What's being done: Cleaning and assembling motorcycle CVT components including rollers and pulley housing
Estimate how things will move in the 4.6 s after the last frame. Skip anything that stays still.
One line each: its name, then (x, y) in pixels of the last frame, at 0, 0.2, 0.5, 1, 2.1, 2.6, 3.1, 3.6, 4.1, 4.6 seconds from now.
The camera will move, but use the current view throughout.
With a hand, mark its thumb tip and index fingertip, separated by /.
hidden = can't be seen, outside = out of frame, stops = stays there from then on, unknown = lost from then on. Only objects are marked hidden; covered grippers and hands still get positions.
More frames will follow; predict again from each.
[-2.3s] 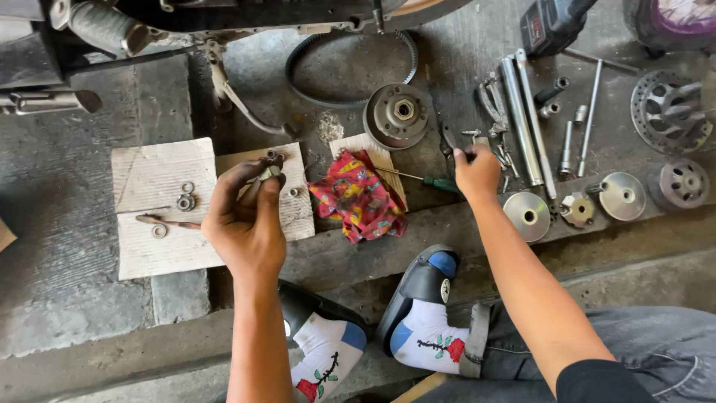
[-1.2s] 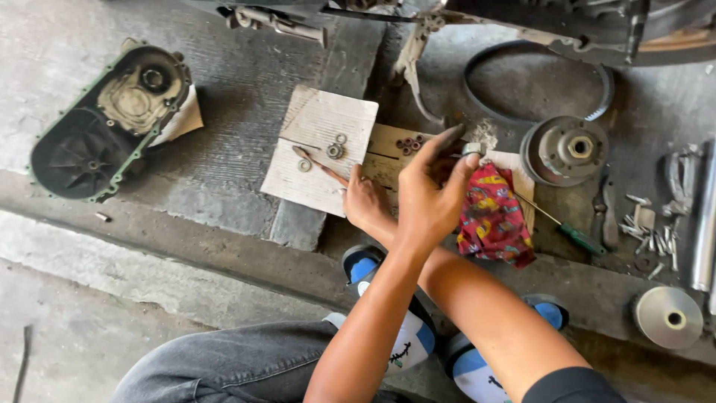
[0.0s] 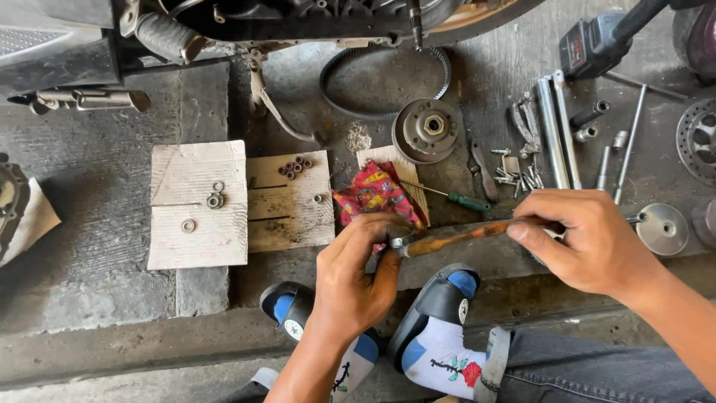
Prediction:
wooden-handled brush: (470, 233) (454, 244) (464, 232) (464, 228) (468, 220) (462, 221) (469, 219) (469, 204) (461, 221) (463, 220)
left hand: (391, 256)/(403, 229) (406, 260)/(415, 235) (404, 256)/(412, 227) (400, 248)/(401, 226) (408, 243)/(402, 228) (407, 243)/(399, 230) (409, 250)/(405, 226) (403, 243)/(398, 227) stops
right hand: (512, 233)/(517, 234) (491, 239)/(501, 242) (504, 231)/(510, 232) (504, 228)/(507, 227) (504, 218)/(505, 226) (496, 218)/(498, 224) (505, 217)/(506, 215) (515, 203)/(515, 199) (489, 220)/(490, 226) (488, 218)/(489, 223)

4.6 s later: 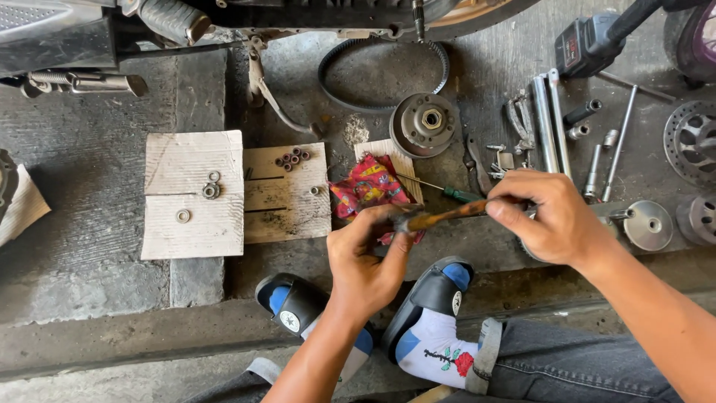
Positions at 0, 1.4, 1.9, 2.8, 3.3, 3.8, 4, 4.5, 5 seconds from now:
large silver hex nut: (401, 224) (391, 212) (398, 216) (298, 81) (343, 164) (380, 185) (374, 192) (353, 240) (357, 117)
wooden-handled brush: (464, 210) (460, 210) (462, 194) (402, 170) (432, 183) (432, 183) (432, 183) (432, 183) hidden
left hand: (404, 235)/(402, 214) (401, 222)/(393, 208) (405, 222)/(401, 218) (292, 96)/(285, 76) (339, 178)/(335, 165) (384, 202)/(379, 186) (384, 213)/(383, 196) (357, 253)/(355, 238) (359, 134)/(357, 119)
right hand: (488, 209)/(488, 215) (490, 208)/(489, 215) (493, 192)/(493, 206) (422, 181)/(423, 178) (450, 162)/(449, 141) (569, 192)/(569, 149) (505, 205)/(512, 177) (467, 301)/(478, 267) (406, 195)/(387, 194)

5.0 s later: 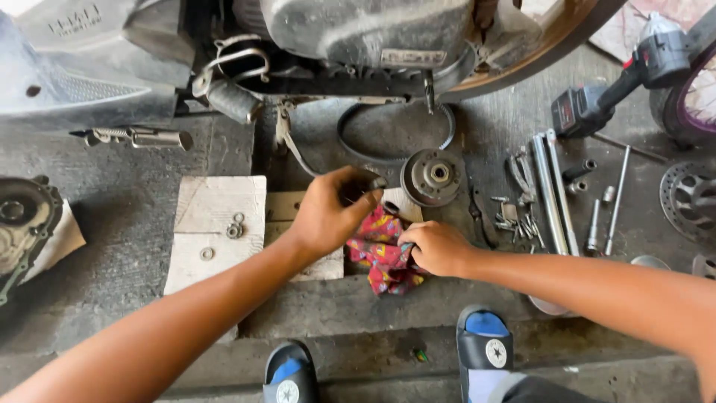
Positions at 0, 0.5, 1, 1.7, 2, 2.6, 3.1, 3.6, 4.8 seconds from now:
large silver hex nut: (378, 182) (401, 221) (403, 220) (406, 220) (401, 212) (403, 224) (391, 233) (401, 238) (401, 253)
red patterned rag: (386, 249) (352, 176) (370, 197) (395, 216) (392, 220) (408, 226) (399, 265) (403, 275) (413, 273)
left hand: (381, 197)/(377, 183) (398, 222)/(396, 211) (412, 226)/(410, 218) (399, 231)/(404, 227) (395, 226)/(401, 218) (400, 233)/(408, 229) (405, 246)/(385, 228) (400, 242)/(381, 218) (392, 253)/(392, 234)
right hand: (417, 247)/(400, 245) (401, 224)/(402, 194) (412, 221)/(418, 200) (413, 225)/(406, 203) (406, 227)/(403, 196) (439, 200)/(437, 188) (399, 244)/(393, 225) (420, 225)/(398, 213) (428, 244)/(404, 230)

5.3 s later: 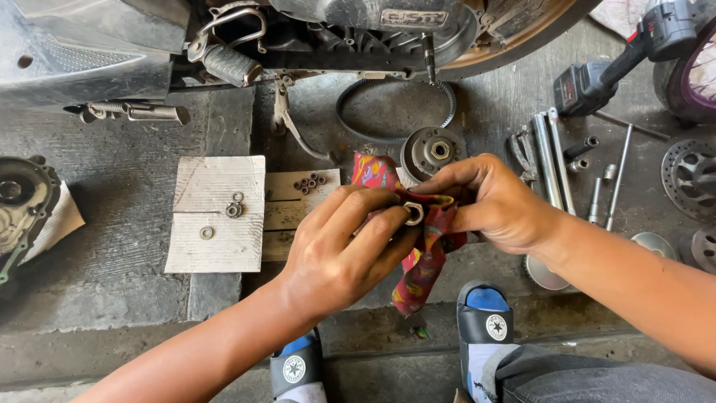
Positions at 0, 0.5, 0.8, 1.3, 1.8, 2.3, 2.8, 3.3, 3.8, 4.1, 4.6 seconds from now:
large silver hex nut: (413, 213) (409, 231) (417, 230) (413, 221) (410, 214) (403, 199) (398, 201) (393, 203) (396, 206) (398, 208) (401, 212)
red patterned rag: (423, 235) (419, 248) (421, 246) (414, 243) (414, 241) (411, 236) (406, 237) (418, 206) (409, 243) (406, 253) (418, 232)
left hand: (420, 219)/(407, 214) (412, 240)/(393, 221) (416, 236)/(398, 212) (409, 229)/(402, 215) (403, 232)/(383, 224) (399, 207)/(394, 182) (394, 221)/(374, 185) (391, 221)/(358, 184) (388, 229)/(379, 196) (394, 235)/(390, 210) (408, 224)/(399, 194)
right hand: (434, 234)/(422, 199) (419, 223)/(418, 214) (450, 225)/(447, 200) (433, 238)/(413, 198) (427, 233)/(407, 191) (400, 225)/(406, 191) (405, 218)/(408, 195) (433, 188)/(432, 165) (402, 211)/(404, 218) (393, 238)/(403, 232) (406, 228)/(408, 196)

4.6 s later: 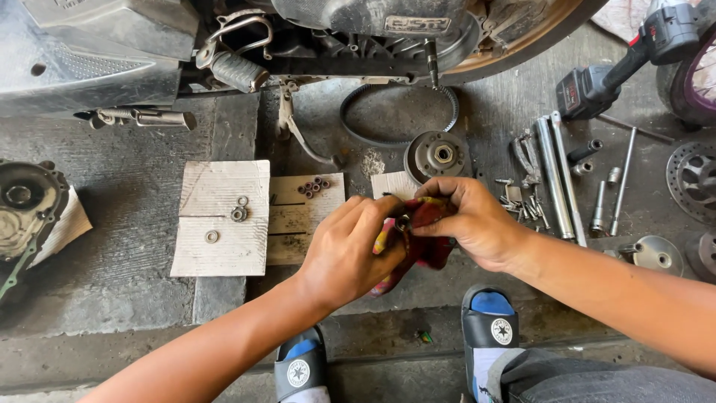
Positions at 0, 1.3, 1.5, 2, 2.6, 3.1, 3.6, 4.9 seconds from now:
large silver hex nut: (403, 222) (394, 228) (395, 234) (384, 223) (499, 182) (602, 207) (547, 239) (510, 257)
red patterned rag: (420, 241) (420, 260) (415, 257) (415, 256) (443, 216) (443, 216) (443, 216) (413, 215)
left hand: (409, 233)/(401, 204) (396, 223)/(400, 234) (395, 233)/(396, 233) (387, 228)/(368, 213) (406, 230)/(404, 229) (363, 266)/(365, 268) (376, 258)/(379, 257) (325, 233)/(332, 227)
right hand: (408, 237)/(409, 205) (398, 247)/(394, 221) (403, 230)/(402, 224) (395, 240)/(384, 206) (483, 198)/(482, 178) (587, 225)/(582, 207) (535, 249)/(536, 237) (421, 194)/(433, 187)

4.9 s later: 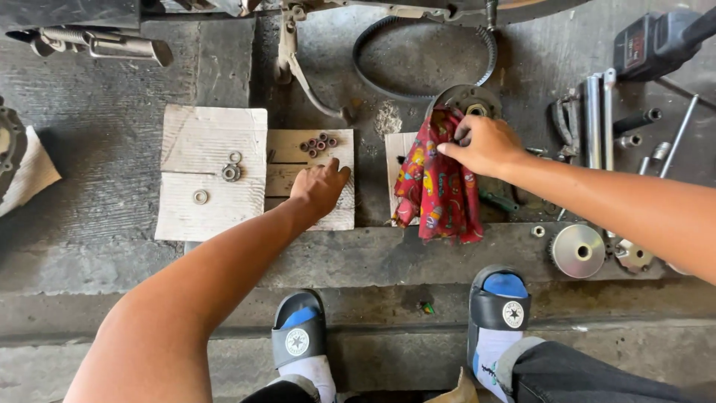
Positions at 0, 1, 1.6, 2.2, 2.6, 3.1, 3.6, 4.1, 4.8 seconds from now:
red patterned rag: (440, 181) (508, 173) (516, 232) (554, 241) (527, 279) (509, 252) (499, 232) (529, 249) (550, 274)
small silver nut: hidden (458, 195) (506, 234) (495, 237) (488, 238) (480, 243) (477, 248) (498, 241) (491, 241)
left hand: (330, 186)/(338, 180) (442, 204)/(442, 183) (474, 230)/(480, 224) (466, 234)/(447, 180) (458, 246)/(435, 180) (464, 237)/(452, 176) (466, 238)/(463, 180) (475, 240)/(476, 211) (475, 246)/(464, 226)
right hand: (446, 151)/(459, 143) (463, 201)/(462, 166) (448, 234)/(458, 199) (458, 220)/(467, 214) (481, 213)/(485, 204) (457, 228)/(465, 218) (459, 229)/(466, 221) (475, 223)/(476, 188) (465, 232)/(477, 222)

